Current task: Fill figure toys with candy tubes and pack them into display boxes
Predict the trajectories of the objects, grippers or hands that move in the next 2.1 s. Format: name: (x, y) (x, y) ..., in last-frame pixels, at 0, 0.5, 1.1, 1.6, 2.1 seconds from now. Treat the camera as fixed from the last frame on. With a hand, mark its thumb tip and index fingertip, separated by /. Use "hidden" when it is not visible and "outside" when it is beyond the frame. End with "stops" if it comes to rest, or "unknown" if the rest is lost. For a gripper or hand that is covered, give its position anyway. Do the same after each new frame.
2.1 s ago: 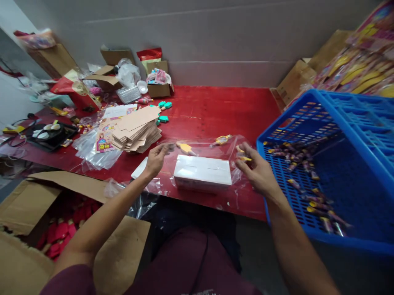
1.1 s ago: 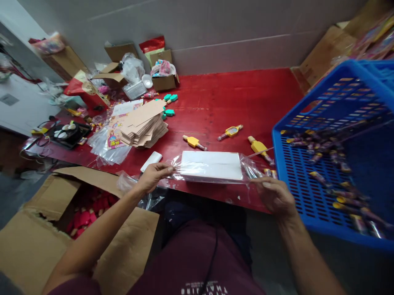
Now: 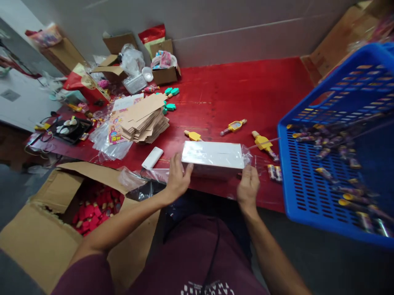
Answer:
filled printed display box: (212, 159) (211, 189) (219, 178) (284, 242) hidden
clear plastic box bag: (214, 158) (214, 188) (220, 177) (294, 242) hidden
left hand: (190, 163)/(185, 154) (189, 181)/(192, 186) (203, 183)/(194, 162) unknown
right hand: (247, 165)/(241, 167) (244, 196)/(233, 198) (283, 211)/(272, 207) (388, 291)/(362, 293) unknown

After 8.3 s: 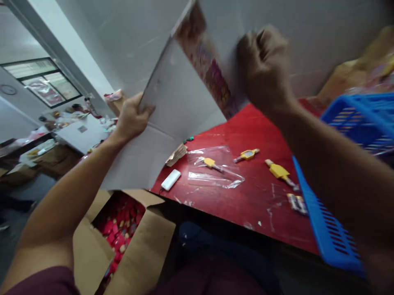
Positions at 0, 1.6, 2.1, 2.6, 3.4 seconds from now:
folding display box with tall back: (175, 107) (240, 183) (234, 186) (234, 191) (230, 195)
left hand: (154, 106)/(152, 107) (211, 166)/(211, 164) (220, 163)/(218, 160) (219, 169)/(216, 164) (219, 163)/(221, 170)

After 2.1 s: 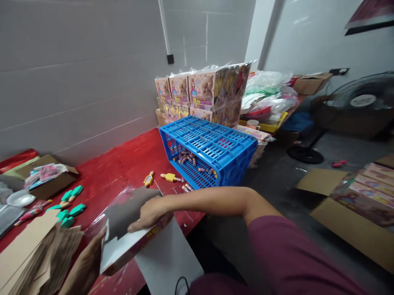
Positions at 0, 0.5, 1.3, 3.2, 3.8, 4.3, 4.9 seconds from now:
folding display box with tall back: (142, 238) (143, 244) (142, 252) hidden (108, 225) (76, 242) (76, 242)
brown cardboard insert: hidden hidden hidden (9, 271) (11, 265) outside outside
left hand: (116, 229)/(119, 222) (122, 234)/(119, 229) (120, 226)/(129, 227) outside (32, 264)/(30, 265) outside outside
right hand: (128, 236)/(145, 220) (132, 234)/(138, 223) (155, 200)/(156, 208) unknown

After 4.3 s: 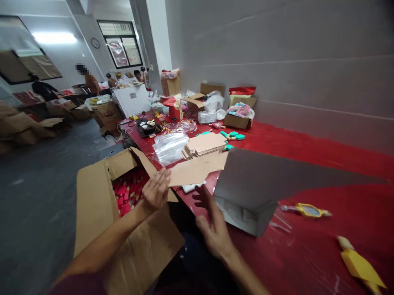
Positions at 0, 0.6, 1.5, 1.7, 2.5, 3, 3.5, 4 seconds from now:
folding display box with tall back: (262, 184) (262, 184) (262, 184) (262, 184) (262, 184) (262, 184) (270, 199) (252, 191)
brown cardboard insert: (197, 169) (206, 198) (245, 243) (275, 246) (237, 253) (241, 211) (246, 225) (233, 218)
left hand: (168, 188)/(173, 180) (193, 196)/(185, 189) (248, 253)/(244, 227) (244, 233)/(233, 200) (221, 236)/(222, 216) (221, 204)/(223, 192) (239, 215)/(240, 212) (232, 218)/(237, 213)
right hand: (198, 217)/(197, 196) (219, 207)/(216, 210) (257, 246)/(260, 218) (290, 260)/(301, 236) (263, 264)/(264, 246) (267, 225)/(263, 211) (260, 224)/(256, 224) (245, 221)/(243, 214)

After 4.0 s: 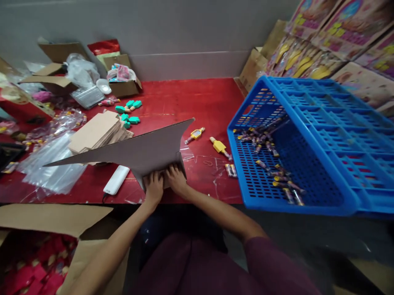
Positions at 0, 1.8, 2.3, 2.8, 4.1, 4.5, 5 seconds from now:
folding display box with tall back: (151, 156) (116, 143) stops
brown cardboard insert: (164, 179) (147, 175) stops
pink figure toy: hidden hidden hidden hidden (183, 207) (183, 217) (181, 227)
pink figure toy: hidden hidden hidden (173, 180) (190, 178) stops
candy tube with yellow cap: hidden hidden hidden hidden (197, 203) (196, 215) (194, 225)
right hand: (168, 176)/(165, 172) (245, 142)/(250, 140) (249, 141)/(257, 138) (243, 137)/(237, 136) (198, 208)/(192, 202) (197, 219)/(191, 212) (195, 231)/(189, 223)

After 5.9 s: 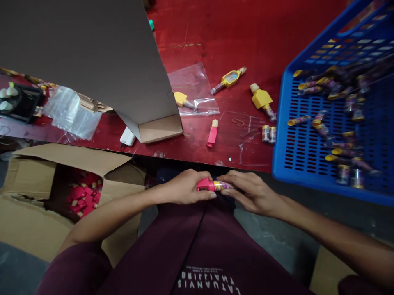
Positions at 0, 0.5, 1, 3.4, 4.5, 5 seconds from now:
pink figure toy: (206, 185) (205, 184) (205, 189) (215, 138) stops
pink figure toy: (212, 134) (212, 134) (212, 134) (210, 136) (194, 165) (187, 179)
candy tube with yellow cap: (223, 186) (223, 188) (227, 191) hidden hidden (183, 151)
left hand: (218, 198)/(210, 190) (217, 198)/(208, 192) (221, 202)/(213, 195) (220, 144)/(218, 130) unknown
right hand: (224, 192)/(216, 182) (225, 192)/(216, 184) (230, 197)/(220, 188) (262, 134)/(270, 127) unknown

